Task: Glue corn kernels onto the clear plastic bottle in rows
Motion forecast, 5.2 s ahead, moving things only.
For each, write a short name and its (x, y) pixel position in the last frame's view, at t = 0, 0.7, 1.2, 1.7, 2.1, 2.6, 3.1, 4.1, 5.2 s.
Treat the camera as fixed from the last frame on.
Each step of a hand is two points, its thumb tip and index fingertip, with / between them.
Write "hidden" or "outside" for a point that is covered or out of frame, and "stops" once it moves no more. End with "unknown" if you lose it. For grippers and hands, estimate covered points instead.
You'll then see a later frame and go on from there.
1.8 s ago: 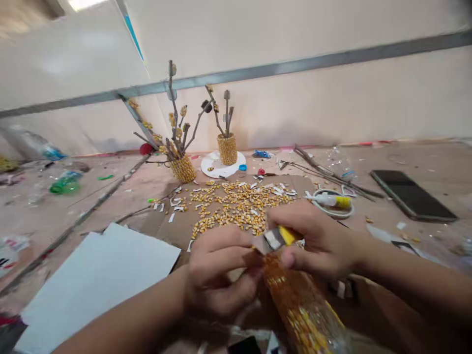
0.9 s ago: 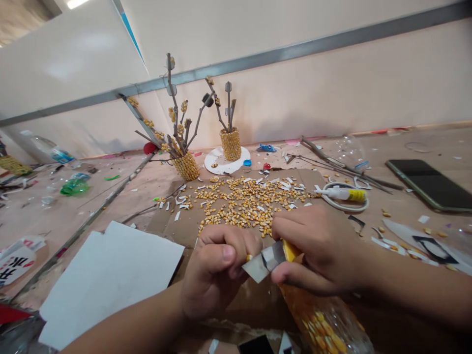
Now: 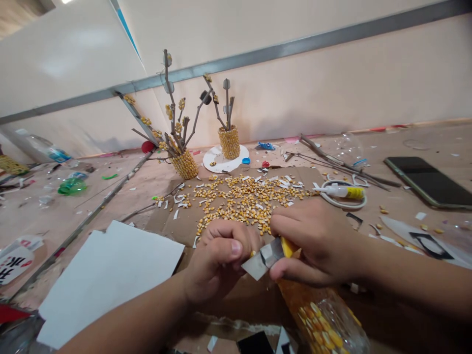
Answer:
yellow utility knife: (285, 247) (290, 243) (295, 237) (293, 242) (292, 250) (293, 221) (292, 245) (295, 232) (303, 243)
yellow corn kernel: (253, 253) (257, 243) (258, 244) (258, 246) (259, 258) (268, 286) (256, 257) (257, 267) hidden
left hand: (248, 248)/(229, 270) (250, 238)/(237, 255) (278, 248)/(267, 259) (265, 252)/(267, 259) (266, 269)/(271, 260) (280, 301)/(276, 278) (272, 270)/(271, 257) (279, 286)/(269, 274) (285, 252)/(258, 252)
right hand: (266, 276)/(289, 248) (281, 243)/(261, 238) (292, 241)/(278, 244) (284, 286)/(301, 247) (282, 292)/(296, 253) (282, 246)/(300, 234) (280, 284)/(299, 252) (285, 260)/(298, 240) (282, 251)/(276, 259)

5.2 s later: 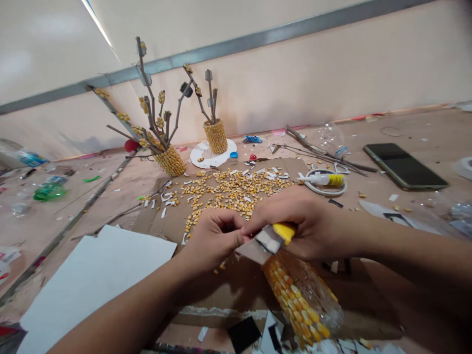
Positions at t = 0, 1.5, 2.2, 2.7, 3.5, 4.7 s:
yellow utility knife: (282, 232) (273, 214) (273, 194) (272, 191) (264, 214) (263, 203)
clear plastic bottle with rows of corn kernels: (297, 287) (295, 278) (292, 281) (284, 292) (271, 283) (267, 283)
left hand: (266, 242)/(242, 245) (271, 270)/(268, 242) (261, 273)/(259, 237) (207, 202)/(212, 205) (195, 189)/(202, 188) (228, 191)/(227, 202)
right hand: (263, 242)/(256, 250) (276, 239)/(265, 229) (260, 213)/(269, 210) (256, 209)/(266, 209) (256, 233)/(263, 235) (248, 212)/(250, 208)

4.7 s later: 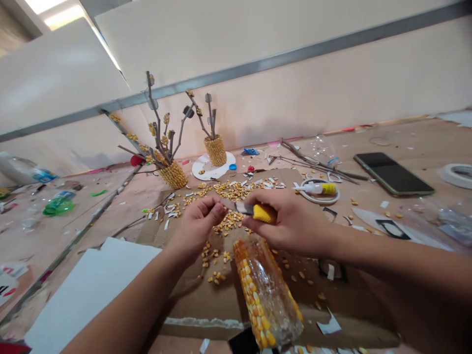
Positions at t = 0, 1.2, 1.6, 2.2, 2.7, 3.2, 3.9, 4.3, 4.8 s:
yellow utility knife: (260, 212) (268, 199) (269, 194) (271, 191) (267, 198) (262, 196) (259, 191) (256, 198) (254, 201)
left hand: (228, 202)/(227, 212) (223, 208)/(224, 207) (225, 206)/(222, 209) (225, 203)/(223, 205) (220, 199)/(219, 210) (214, 196)/(210, 221) (215, 193)/(203, 220) (231, 207)/(227, 214) (230, 206)/(231, 207)
right hand: (246, 222)/(248, 218) (257, 205)/(260, 208) (264, 198)/(272, 204) (269, 198)/(270, 200) (265, 203)/(267, 206) (264, 202)/(266, 202) (250, 196)/(258, 203) (241, 205)/(253, 211) (237, 207)/(247, 214)

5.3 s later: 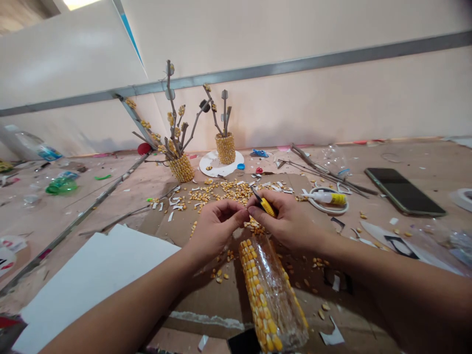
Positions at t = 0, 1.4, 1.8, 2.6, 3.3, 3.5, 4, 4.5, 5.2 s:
yellow utility knife: (266, 206) (271, 223) (271, 225) (271, 225) (272, 221) (271, 225) (270, 225) (289, 196) (285, 195)
yellow corn kernel: (247, 213) (247, 222) (248, 223) (249, 224) hidden hidden hidden (250, 232) (251, 226)
left hand: (254, 210)/(248, 215) (250, 223)/(246, 228) (254, 225)/(248, 231) (253, 225)/(248, 231) (248, 225)/(243, 231) (254, 233)/(246, 235) (251, 227)/(248, 230) (257, 237)/(248, 243) (257, 226)/(249, 232)
right hand: (247, 210)/(252, 215) (253, 239)/(276, 231) (253, 239)/(276, 232) (255, 240)/(277, 232) (255, 234)/(279, 230) (251, 240)/(277, 234) (251, 238)/(274, 232) (269, 199)/(289, 208) (262, 200)/(274, 208)

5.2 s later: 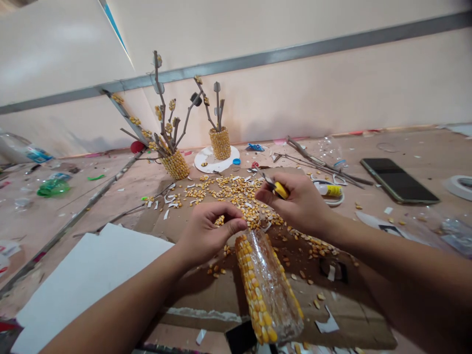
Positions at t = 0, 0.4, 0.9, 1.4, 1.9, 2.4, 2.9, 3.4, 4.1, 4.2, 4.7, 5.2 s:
yellow utility knife: (279, 189) (272, 214) (272, 229) (272, 228) (271, 221) (278, 204) (290, 177) (290, 174) (297, 173) (299, 172) (295, 172) (299, 171)
left hand: (251, 222)/(243, 227) (254, 224)/(248, 227) (239, 269)/(252, 231) (249, 266)/(255, 242) (254, 264)/(262, 236) (252, 260)/(259, 235) (237, 250)/(247, 225) (222, 225)/(238, 214) (215, 205)/(223, 202) (212, 205)/(221, 203) (206, 204)/(211, 203) (191, 211)/(194, 211)
right hand: (256, 195)/(269, 203) (252, 222)/(268, 233) (269, 250)/(271, 257) (267, 246)/(270, 253) (261, 250)/(265, 246) (261, 222)/(273, 226) (282, 191)/(282, 191) (276, 182)/(293, 187) (275, 179)/(299, 182) (274, 178)/(303, 182) (277, 181)/(286, 185) (274, 175)/(304, 182)

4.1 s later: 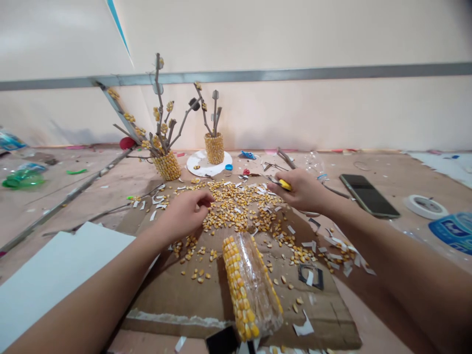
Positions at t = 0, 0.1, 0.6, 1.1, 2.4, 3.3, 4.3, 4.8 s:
yellow utility knife: (284, 184) (286, 183) (283, 183) (286, 182) (275, 186) (256, 238) (255, 231) (254, 232)
left hand: (205, 210)/(213, 207) (202, 209)/(211, 208) (195, 208)/(200, 207) (180, 214)/(183, 215) (211, 206)/(214, 208) (241, 226)/(236, 229) (238, 230)/(230, 232) (234, 230)/(228, 234)
right hand: (264, 188)/(286, 192) (264, 187)/(289, 192) (266, 189)/(274, 194) (263, 184)/(290, 192) (260, 188)/(262, 191) (253, 229)/(235, 228) (236, 250)/(257, 232) (231, 249)/(255, 234)

